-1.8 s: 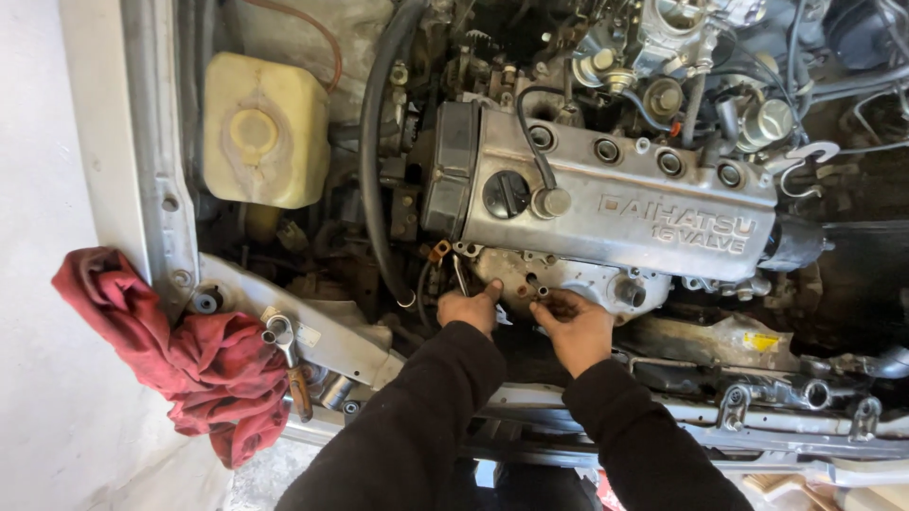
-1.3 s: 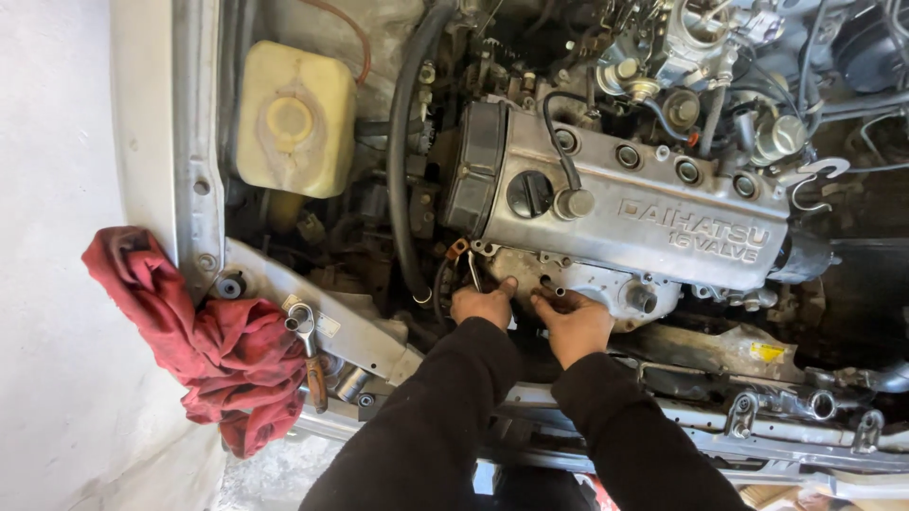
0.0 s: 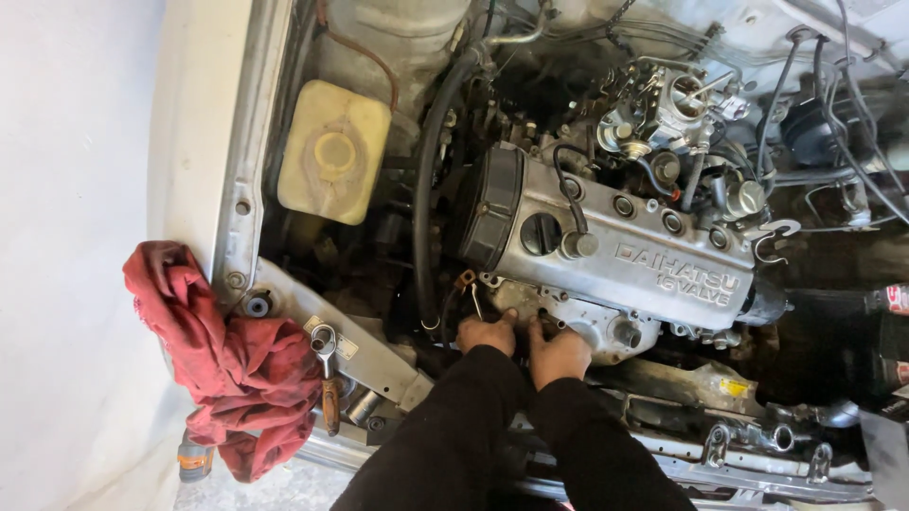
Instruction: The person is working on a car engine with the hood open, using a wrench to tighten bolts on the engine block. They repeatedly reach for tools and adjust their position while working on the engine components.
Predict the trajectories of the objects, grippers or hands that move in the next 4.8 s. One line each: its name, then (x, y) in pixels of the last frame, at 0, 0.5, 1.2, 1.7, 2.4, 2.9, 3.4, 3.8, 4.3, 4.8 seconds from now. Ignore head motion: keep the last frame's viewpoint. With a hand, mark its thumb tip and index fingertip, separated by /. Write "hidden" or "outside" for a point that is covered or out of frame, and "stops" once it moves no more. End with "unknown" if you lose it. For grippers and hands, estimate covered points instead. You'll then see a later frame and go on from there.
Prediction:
small silver combination wrench: (477, 304) (480, 304) (480, 296) (507, 310) (528, 308) (528, 311) (533, 311) (529, 310) (508, 314) (507, 306)
left hand: (514, 311)/(491, 325) (517, 311)/(489, 323) (512, 307)/(480, 316) (535, 326)/(504, 329) (539, 325)/(519, 323) (535, 331)/(516, 316) (538, 335)/(525, 317) (535, 325)/(514, 321) (518, 329)/(492, 318) (523, 316)/(513, 313)
right hand: (533, 319)/(549, 331) (532, 328)/(549, 334) (555, 333)/(537, 343) (553, 321)/(557, 303) (586, 322)/(533, 307) (597, 322)/(547, 308) (600, 321)/(543, 306) (600, 322)/(544, 306) (602, 320)/(546, 311) (588, 319)/(546, 307)

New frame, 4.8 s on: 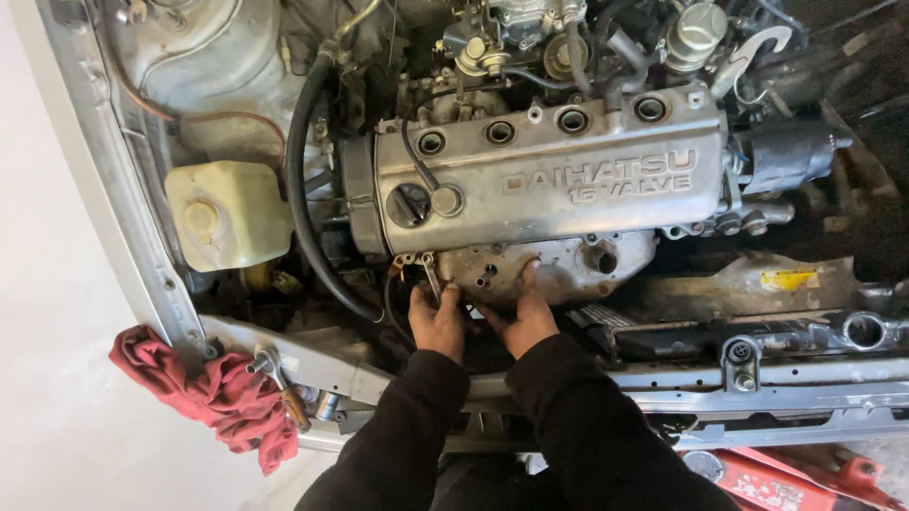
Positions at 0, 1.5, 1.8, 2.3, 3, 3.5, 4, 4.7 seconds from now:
small silver combination wrench: (433, 281) hidden (507, 241) (499, 237) (490, 236) (458, 270) (463, 293) (468, 288)
left hand: (452, 285)/(448, 284) (512, 265)/(500, 242) (502, 250)/(487, 233) (494, 247)/(480, 229) (489, 243)/(479, 233) (454, 280)/(442, 272) (463, 301)/(458, 282) (471, 295)/(451, 269)
right hand: (539, 261)/(506, 260) (498, 266)/(496, 244) (478, 275)/(478, 248) (511, 246)/(476, 249) (482, 275)/(492, 256) (516, 253)/(484, 249) (463, 279)/(481, 250) (506, 253)/(474, 252)

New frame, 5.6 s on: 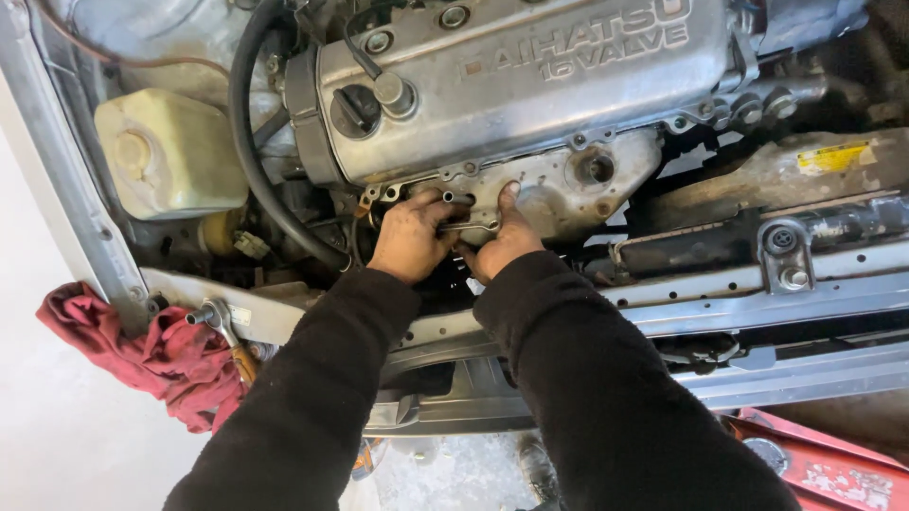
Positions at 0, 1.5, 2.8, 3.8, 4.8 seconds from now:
right hand: (512, 187)/(482, 201) (468, 210)/(474, 197) (462, 242)/(489, 197) (457, 244)/(486, 197) (482, 208)/(483, 201)

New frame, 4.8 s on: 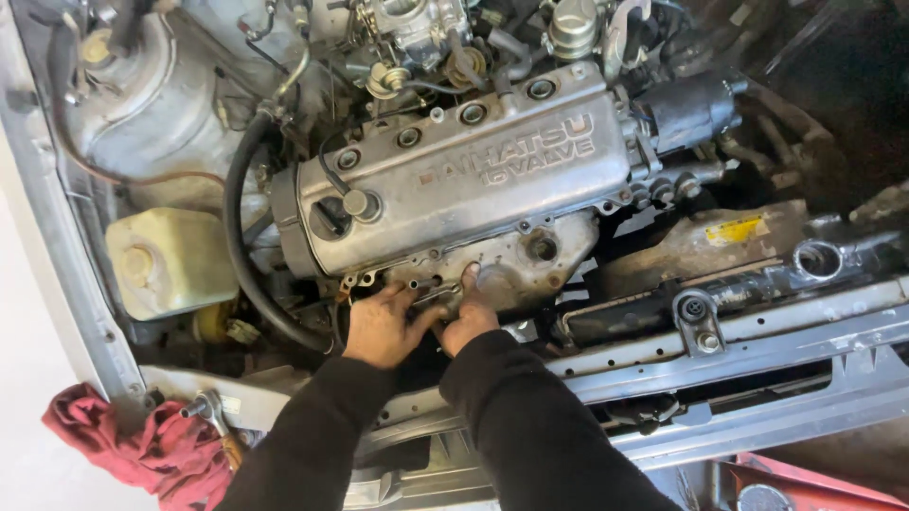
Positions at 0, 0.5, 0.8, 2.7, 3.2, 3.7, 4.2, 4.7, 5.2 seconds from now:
small silver combination wrench: (430, 294) (427, 383) (400, 453) hidden hidden (521, 282) (515, 286) (525, 286) (546, 294)
left hand: (433, 308)/(420, 290) (416, 400)/(412, 395) (396, 445)/(379, 427) unknown
right hand: (447, 281)/(451, 273) (475, 274)/(464, 275) (455, 285)/(458, 286) (833, 214)/(842, 200) outside outside (561, 290)/(568, 280) (535, 294)/(552, 284) (535, 294)/(551, 285)

